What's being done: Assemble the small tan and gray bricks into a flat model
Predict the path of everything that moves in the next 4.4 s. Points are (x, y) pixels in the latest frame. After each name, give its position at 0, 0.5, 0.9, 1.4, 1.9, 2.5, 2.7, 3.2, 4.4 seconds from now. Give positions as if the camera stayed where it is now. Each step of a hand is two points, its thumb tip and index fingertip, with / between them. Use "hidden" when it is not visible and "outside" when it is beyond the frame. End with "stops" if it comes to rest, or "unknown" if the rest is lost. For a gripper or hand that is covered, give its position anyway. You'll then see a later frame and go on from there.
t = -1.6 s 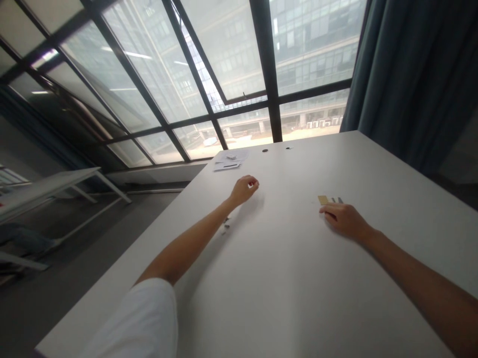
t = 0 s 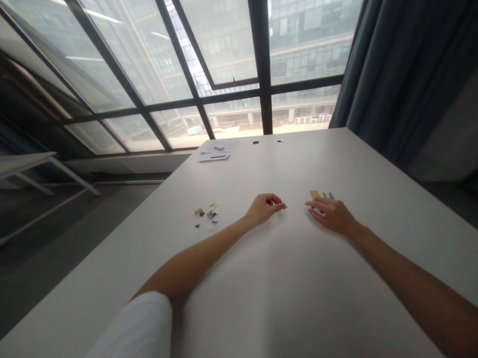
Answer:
small tan brick: (285, 208) (310, 201) stops
left hand: (284, 204)/(281, 206) (308, 201)/(304, 204) (305, 206)/(306, 201) stops

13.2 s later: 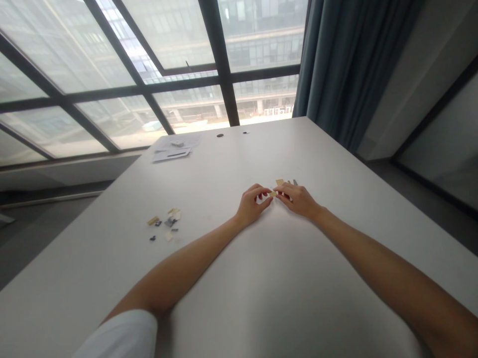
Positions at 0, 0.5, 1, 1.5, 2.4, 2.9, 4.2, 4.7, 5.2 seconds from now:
small tan brick: (274, 193) (273, 193) (273, 194) (273, 195) (274, 195) (273, 196) (274, 194) (291, 174) (303, 176)
right hand: (278, 196)/(273, 192) (277, 196)/(275, 194) (277, 197)/(276, 195) (276, 197)/(276, 196) (276, 199)/(272, 194) (276, 199)/(273, 194) (277, 198)/(275, 193) (292, 178)/(292, 174) (304, 176)/(305, 175)

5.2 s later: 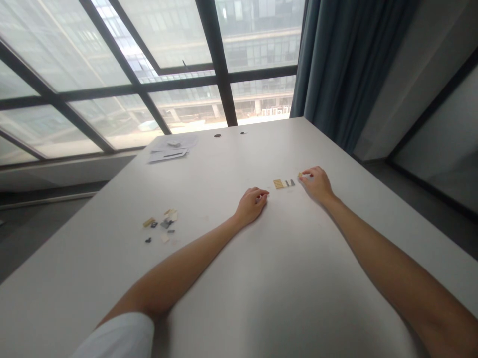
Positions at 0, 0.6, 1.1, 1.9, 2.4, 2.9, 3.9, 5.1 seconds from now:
left hand: (265, 197)/(270, 196) (265, 198)/(269, 196) (266, 198)/(270, 196) (265, 200)/(270, 196) (265, 200)/(270, 196) (264, 200)/(269, 195) (265, 198)/(269, 195) (169, 215)/(168, 215)
right hand: (301, 176)/(302, 175) (299, 182)/(298, 180) (302, 181)/(299, 182) (300, 181)/(297, 183) (300, 181)/(297, 182) (306, 171)/(301, 162) (273, 205)/(273, 209) (274, 205)/(273, 207)

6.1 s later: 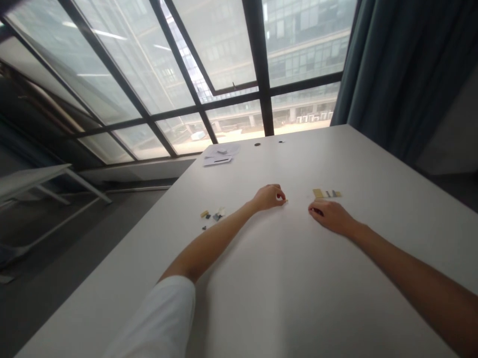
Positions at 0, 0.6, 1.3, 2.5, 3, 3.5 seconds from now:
small cream brick: (286, 201) (310, 208) (312, 202) stops
left hand: (285, 201)/(284, 201) (307, 209)/(309, 208) (311, 203)/(308, 201) stops
right hand: (312, 210)/(311, 213) (314, 209)/(313, 210) (316, 204)/(315, 205) (314, 204)/(312, 203) stops

